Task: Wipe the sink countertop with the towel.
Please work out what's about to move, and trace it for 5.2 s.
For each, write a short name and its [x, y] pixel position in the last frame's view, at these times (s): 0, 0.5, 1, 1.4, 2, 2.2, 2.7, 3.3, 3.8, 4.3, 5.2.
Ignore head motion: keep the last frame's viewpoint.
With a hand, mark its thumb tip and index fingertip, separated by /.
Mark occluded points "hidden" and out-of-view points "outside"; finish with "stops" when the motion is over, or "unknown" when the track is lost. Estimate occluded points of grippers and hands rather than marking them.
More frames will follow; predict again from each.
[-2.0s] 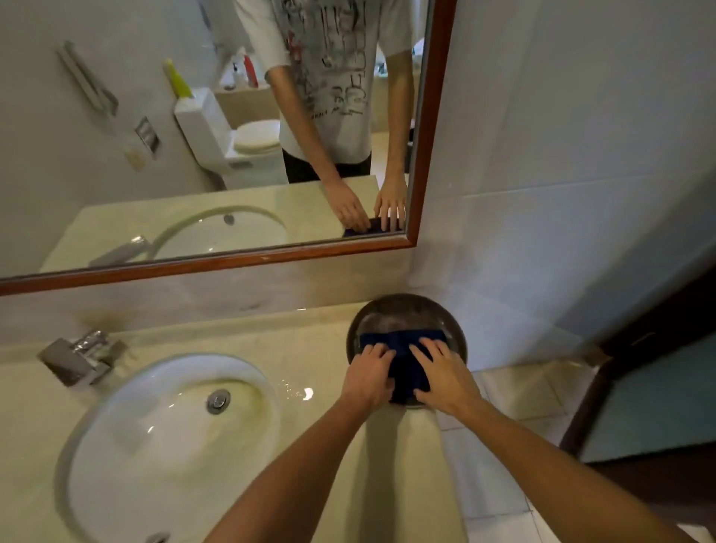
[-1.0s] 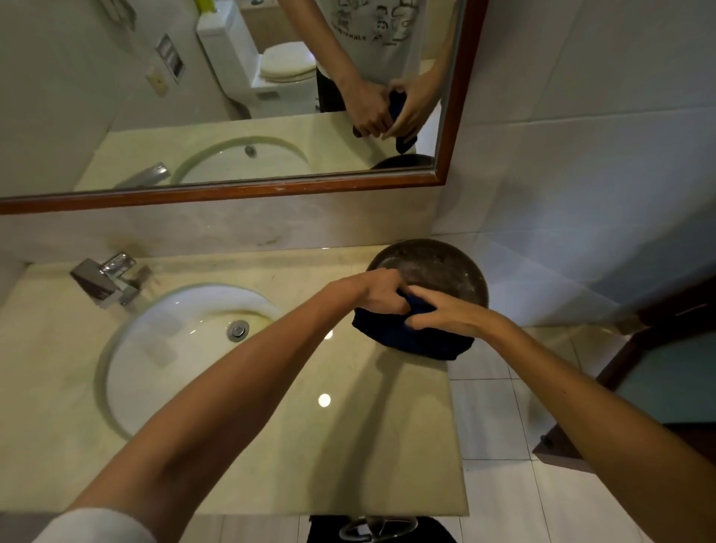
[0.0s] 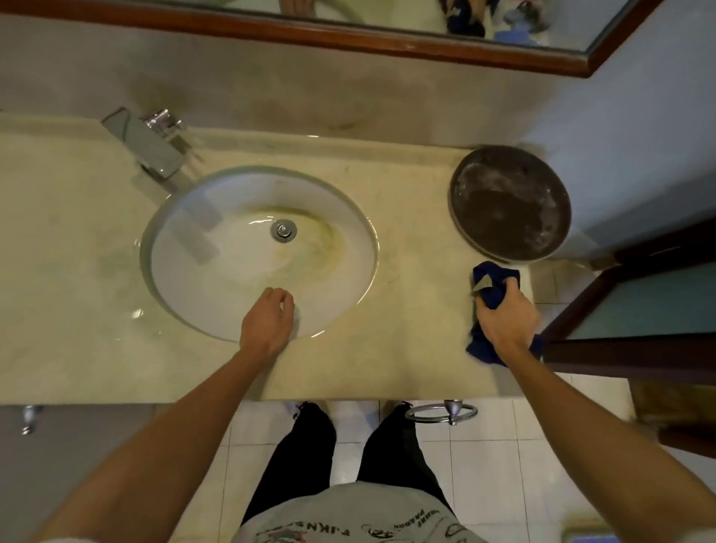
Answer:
dark blue towel: [499, 312] [360, 285] [527, 298] [525, 344] [293, 331] [238, 305] [435, 344] [231, 338] [398, 309] [374, 164] [350, 138]
left hand: [286, 296]/[291, 307] [280, 291]/[285, 305] [282, 293]/[281, 316] [281, 292]/[278, 317] [237, 265]/[260, 275] [172, 249]/[190, 249] [219, 283]/[229, 295] [198, 269]/[219, 282] [217, 281]/[223, 304] [218, 280]/[223, 299] [220, 277]/[223, 292]
right hand: [482, 298]/[499, 294] [346, 273]/[356, 266] [521, 287]/[529, 295] [504, 332]/[519, 325] [275, 318]/[290, 310] [236, 280]/[243, 281] [426, 332]/[437, 334] [216, 323]/[230, 318] [392, 294]/[402, 301] [364, 159]/[375, 157] [351, 148]/[338, 133]

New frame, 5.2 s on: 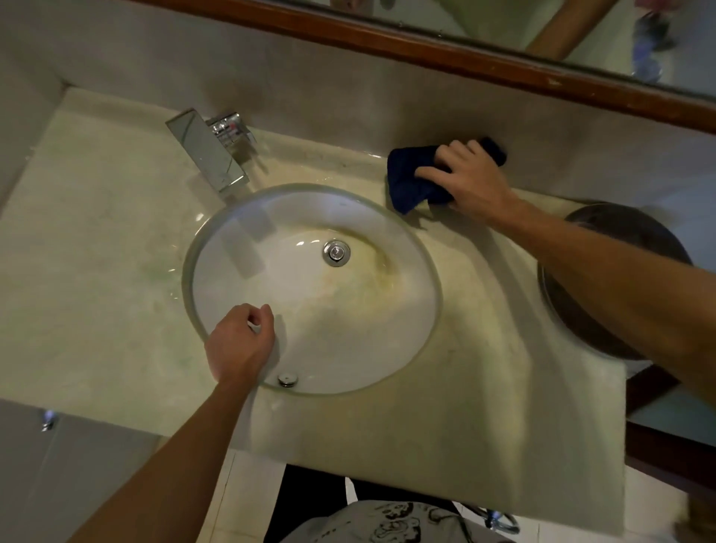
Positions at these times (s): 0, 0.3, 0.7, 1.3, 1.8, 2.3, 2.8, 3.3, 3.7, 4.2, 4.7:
dark blue towel: [436, 174] [445, 198] [485, 219] [484, 239] [346, 373] [406, 346] [497, 204] [448, 204] [475, 219] [453, 226] [349, 163]
left hand: [261, 306]/[261, 323] [261, 307]/[261, 326] [260, 308]/[261, 331] [261, 309]/[260, 334] [242, 310]/[255, 328] [246, 310]/[256, 326] [260, 310]/[258, 335] stops
right hand: [435, 186]/[424, 165] [436, 217]/[430, 190] [495, 220]/[483, 195] [478, 252]/[475, 220] [331, 378]/[343, 356] [412, 333]/[410, 327] [499, 232]/[494, 230] [441, 244]/[475, 199] [483, 208]/[472, 215] [450, 211]/[455, 217] [370, 197]/[351, 165]

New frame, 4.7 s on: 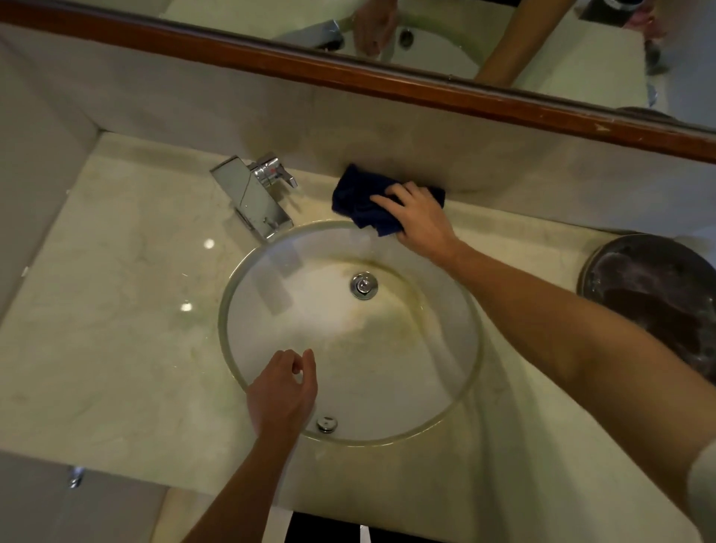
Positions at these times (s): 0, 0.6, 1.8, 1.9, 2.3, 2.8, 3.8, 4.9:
dark blue towel: [380, 200] [464, 229] [498, 327] [476, 368] [536, 419] [643, 450] [559, 490] [400, 402]
left hand: [304, 353]/[301, 375] [303, 352]/[298, 381] [304, 353]/[298, 383] [305, 355]/[298, 384] [303, 360]/[298, 390] [302, 359]/[295, 389] [305, 357]/[298, 390] [308, 354]/[329, 369]
right hand: [402, 232]/[383, 202] [480, 259]/[466, 229] [496, 345]/[506, 323] [476, 389]/[482, 362] [544, 433]/[546, 421] [641, 450]/[660, 447] [551, 503]/[568, 498] [406, 404]/[393, 386]

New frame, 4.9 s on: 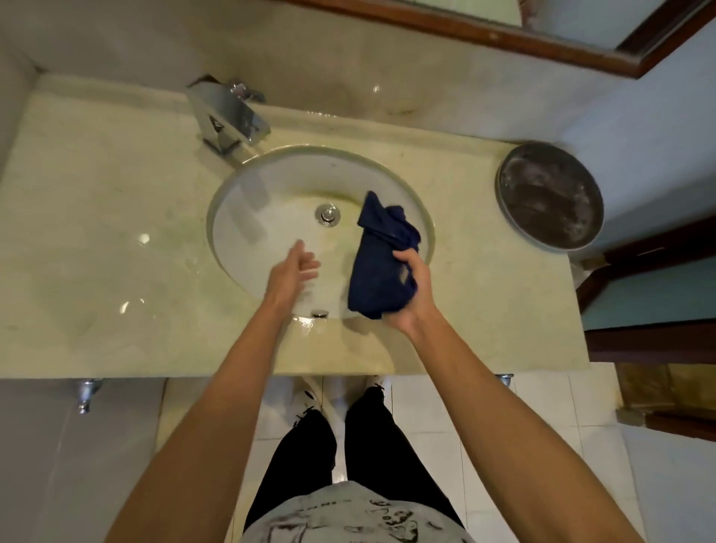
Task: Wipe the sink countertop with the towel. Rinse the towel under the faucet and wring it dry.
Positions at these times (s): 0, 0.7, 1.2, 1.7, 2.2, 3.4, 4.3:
dark blue towel: [381, 257] [372, 234] [346, 223] [308, 208] [287, 190] [290, 187] [274, 197]
left hand: [300, 242]/[318, 258] [365, 246]/[364, 231] [316, 207]/[310, 203] [286, 187]/[286, 213] [297, 189]/[287, 191] [269, 195]/[265, 199] [265, 182]/[264, 169]
right hand: [386, 254]/[374, 251] [392, 247]/[415, 216] [343, 220]/[362, 210] [318, 209]/[328, 209] [252, 95]/[253, 83] [296, 165]/[295, 164] [296, 172]/[264, 194]

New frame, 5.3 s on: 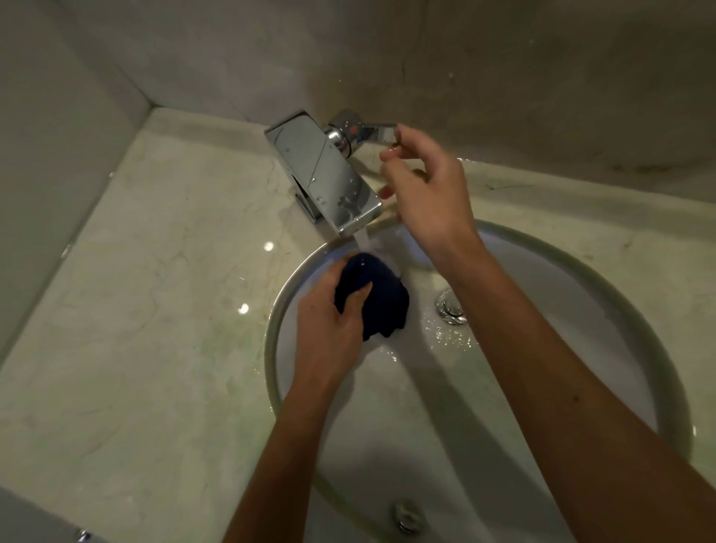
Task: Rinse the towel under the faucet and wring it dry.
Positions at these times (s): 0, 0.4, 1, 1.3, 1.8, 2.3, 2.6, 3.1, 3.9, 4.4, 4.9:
dark blue towel: [373, 297] [420, 321] [456, 363] [444, 343] [469, 381] [446, 358] [443, 360] [411, 386] [471, 375] [467, 432] [460, 353]
left hand: [360, 281]/[357, 253] [396, 299]/[412, 271] [432, 282]/[445, 289] [420, 295]/[424, 294] [455, 280]/[467, 250] [462, 317]/[455, 310] [467, 320]/[451, 300] [411, 249]/[418, 271] [433, 284]/[452, 287] [479, 280]/[515, 225] [479, 271]/[474, 299]
right hand: [386, 162]/[385, 131] [414, 249]/[405, 268] [456, 382]/[411, 381] [444, 373]/[448, 368] [460, 366]/[382, 373] [411, 381]/[433, 393] [408, 381]/[419, 392] [396, 449]/[386, 442] [450, 410]/[435, 412] [461, 495]/[387, 459] [414, 365]/[432, 386]

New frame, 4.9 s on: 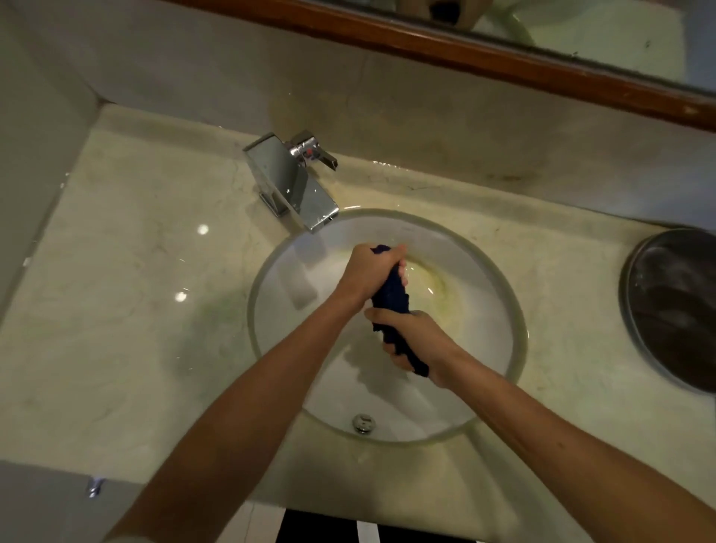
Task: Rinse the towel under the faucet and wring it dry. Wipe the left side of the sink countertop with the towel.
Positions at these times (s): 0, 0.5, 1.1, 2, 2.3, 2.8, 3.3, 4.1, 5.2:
dark blue towel: [394, 308] [374, 320] [405, 269] [491, 295] [498, 276] [497, 280] [426, 302] [142, 234] [164, 133]
left hand: [404, 252]/[402, 272] [376, 280]/[372, 283] [371, 233]/[384, 264] [458, 242]/[459, 244] [442, 245]/[435, 257] [447, 240]/[453, 251] [396, 264]/[393, 252] [90, 226]/[89, 211] [126, 132]/[138, 104]
right hand: [365, 318]/[377, 330] [353, 331]/[361, 347] [415, 300]/[436, 281] [532, 287]/[533, 269] [542, 277]/[542, 250] [549, 246]/[564, 253] [465, 307]/[448, 275] [160, 228]/[174, 214] [252, 152]/[270, 135]

